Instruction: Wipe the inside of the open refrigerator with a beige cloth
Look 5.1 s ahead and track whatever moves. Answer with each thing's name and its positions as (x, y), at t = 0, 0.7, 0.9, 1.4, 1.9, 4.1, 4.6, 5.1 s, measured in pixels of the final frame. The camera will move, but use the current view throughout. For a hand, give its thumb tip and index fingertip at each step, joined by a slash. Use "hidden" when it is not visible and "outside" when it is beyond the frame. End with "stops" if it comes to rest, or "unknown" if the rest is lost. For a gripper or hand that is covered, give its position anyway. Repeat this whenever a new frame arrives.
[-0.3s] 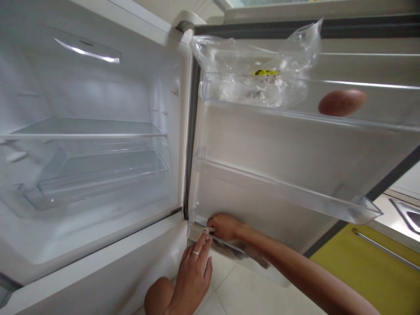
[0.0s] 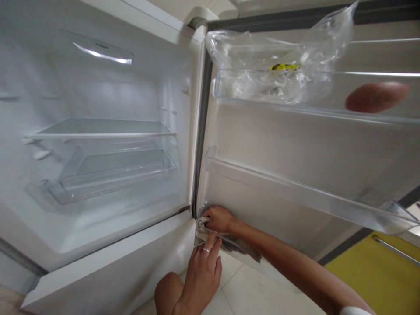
beige cloth with dark pattern: (223, 238) (388, 291) (388, 309) (306, 297) (239, 286) hidden hidden outside
left hand: (214, 256)/(221, 239) (217, 249)/(223, 234) (229, 248)/(229, 235) (236, 250)/(238, 234) (238, 246)/(236, 232) (237, 260)/(240, 240) (241, 257)/(237, 236) (238, 253)/(233, 237)
right hand: (207, 223)/(204, 225) (404, 287)/(413, 291) (417, 314)/outside (321, 290)/(315, 283) (260, 280)/(248, 271) unknown

